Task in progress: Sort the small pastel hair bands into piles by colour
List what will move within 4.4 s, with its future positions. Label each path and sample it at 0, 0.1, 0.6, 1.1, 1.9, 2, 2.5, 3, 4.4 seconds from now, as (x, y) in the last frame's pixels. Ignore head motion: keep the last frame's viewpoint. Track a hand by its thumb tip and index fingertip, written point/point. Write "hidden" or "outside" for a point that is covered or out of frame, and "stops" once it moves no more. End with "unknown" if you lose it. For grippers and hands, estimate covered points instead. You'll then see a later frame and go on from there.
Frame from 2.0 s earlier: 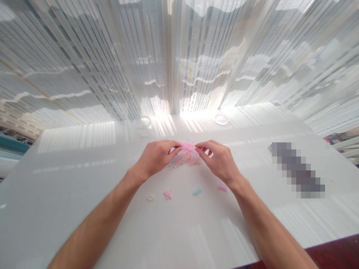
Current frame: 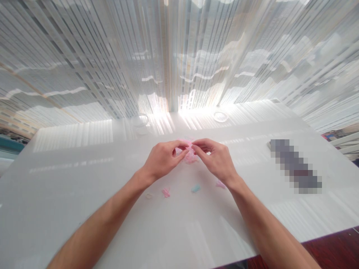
left hand: (188, 151)/(189, 148) (188, 151)/(190, 147) (185, 149)/(186, 150) (183, 148)/(184, 148) (182, 148)/(183, 147) (182, 147)/(183, 147) (185, 150)/(185, 152) (185, 148)/(185, 150) (187, 151)/(188, 153)

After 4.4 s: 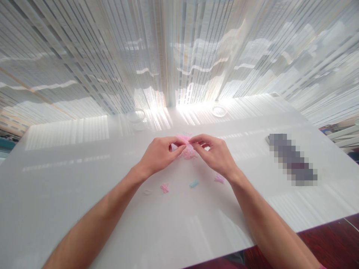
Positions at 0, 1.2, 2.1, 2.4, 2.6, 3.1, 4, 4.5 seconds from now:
pink hair band: hidden hidden hidden (189, 160) (195, 191) (196, 212) (198, 213) (200, 209)
left hand: (185, 147)/(186, 149) (183, 145)/(183, 147) (185, 146)/(184, 150) (183, 168)/(183, 170) (186, 197)/(189, 200) (189, 212)/(190, 212) (191, 214)/(193, 215) (191, 215)/(193, 217)
right hand: (194, 143)/(187, 144) (204, 139)/(192, 133) (194, 141)/(191, 134) (197, 161)/(194, 160) (206, 188)/(201, 187) (208, 210)/(201, 206) (206, 215)/(199, 213) (210, 208)/(207, 210)

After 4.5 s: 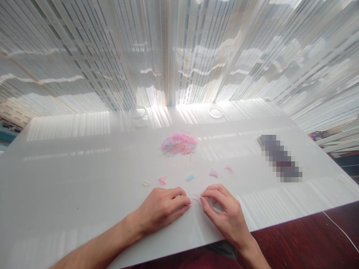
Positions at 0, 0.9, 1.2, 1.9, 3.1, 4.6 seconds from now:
pink hair band: (195, 199) (194, 200) (193, 199) (194, 199) (193, 199) (162, 178)
left hand: (186, 204)/(188, 206) (188, 202)/(191, 201) (188, 201)/(191, 200) (188, 202)/(192, 200) (189, 200)/(192, 198) (158, 179)/(162, 180)
right hand: (204, 198)/(201, 200) (202, 202)/(198, 202) (200, 205)/(198, 199) (201, 202)/(197, 201) stops

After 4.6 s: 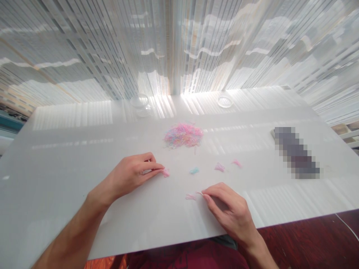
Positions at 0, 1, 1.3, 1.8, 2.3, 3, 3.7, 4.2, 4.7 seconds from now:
pink hair band: (190, 197) (194, 197) (195, 196) stops
left hand: (161, 171)/(165, 172) (189, 197)/(187, 197) (191, 197)/(190, 198) (189, 197)/(196, 199) (189, 196)/(194, 197) (190, 196)/(191, 197) (190, 196)/(191, 197) (191, 199)/(193, 196) (192, 198)/(195, 199)
right hand: (207, 196)/(203, 197) (202, 199)/(197, 192) (201, 200)/(198, 197) (206, 199)/(201, 199) (207, 199)/(202, 199) (207, 197)/(204, 199) (203, 201)/(202, 196) (205, 199)/(202, 197) (204, 200)/(201, 199)

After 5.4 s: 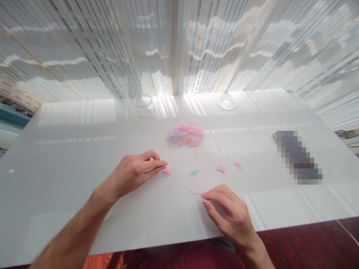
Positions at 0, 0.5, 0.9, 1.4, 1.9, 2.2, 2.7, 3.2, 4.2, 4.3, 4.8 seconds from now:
pink hair band: (192, 192) (190, 192) (190, 193) (190, 193) (190, 193) (191, 192) (190, 196) (190, 196) (165, 171) (166, 171) hidden
pale pink hair band: (199, 194) (198, 194) (199, 194) (201, 194) (200, 190) (195, 192) (192, 196) (192, 196) (191, 191) (192, 192) (194, 197)
left hand: (161, 166)/(166, 166) (158, 166)/(166, 168) (165, 178)/(170, 167) (180, 190)/(181, 187) (180, 192)/(181, 191) (183, 194)/(186, 187) (188, 196)/(191, 198) (187, 197)/(190, 199) (160, 170)/(161, 173) (160, 169)/(160, 171) (184, 195)/(186, 190)
right hand: (207, 201)/(203, 200) (207, 200)/(201, 199) (210, 198)/(204, 198) (208, 195)/(206, 200) (209, 193)/(207, 199) (199, 193)/(197, 196) (195, 197)/(193, 196) (196, 197)/(193, 198) (199, 193)/(196, 195) (199, 195)/(197, 192) (199, 197)/(197, 201)

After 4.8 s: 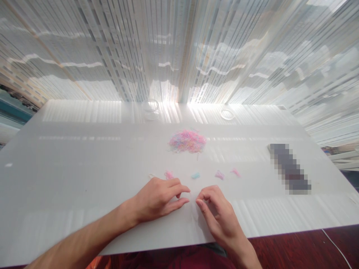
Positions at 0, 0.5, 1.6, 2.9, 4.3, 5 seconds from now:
pale pink hair band: (196, 200) (193, 199) (228, 179) (240, 177) hidden hidden
pale lilac hair band: hidden hidden hidden hidden (187, 140) (194, 162)
left hand: (186, 198)/(189, 193) (185, 197)/(185, 199) (195, 218)/(192, 220) (190, 210)/(192, 216) (183, 143)/(186, 144) (188, 160)/(191, 163)
right hand: (200, 200)/(198, 204) (201, 201)/(200, 206) (232, 181)/(231, 180) (244, 180)/(246, 182) (205, 194)/(203, 198) (205, 195)/(204, 198)

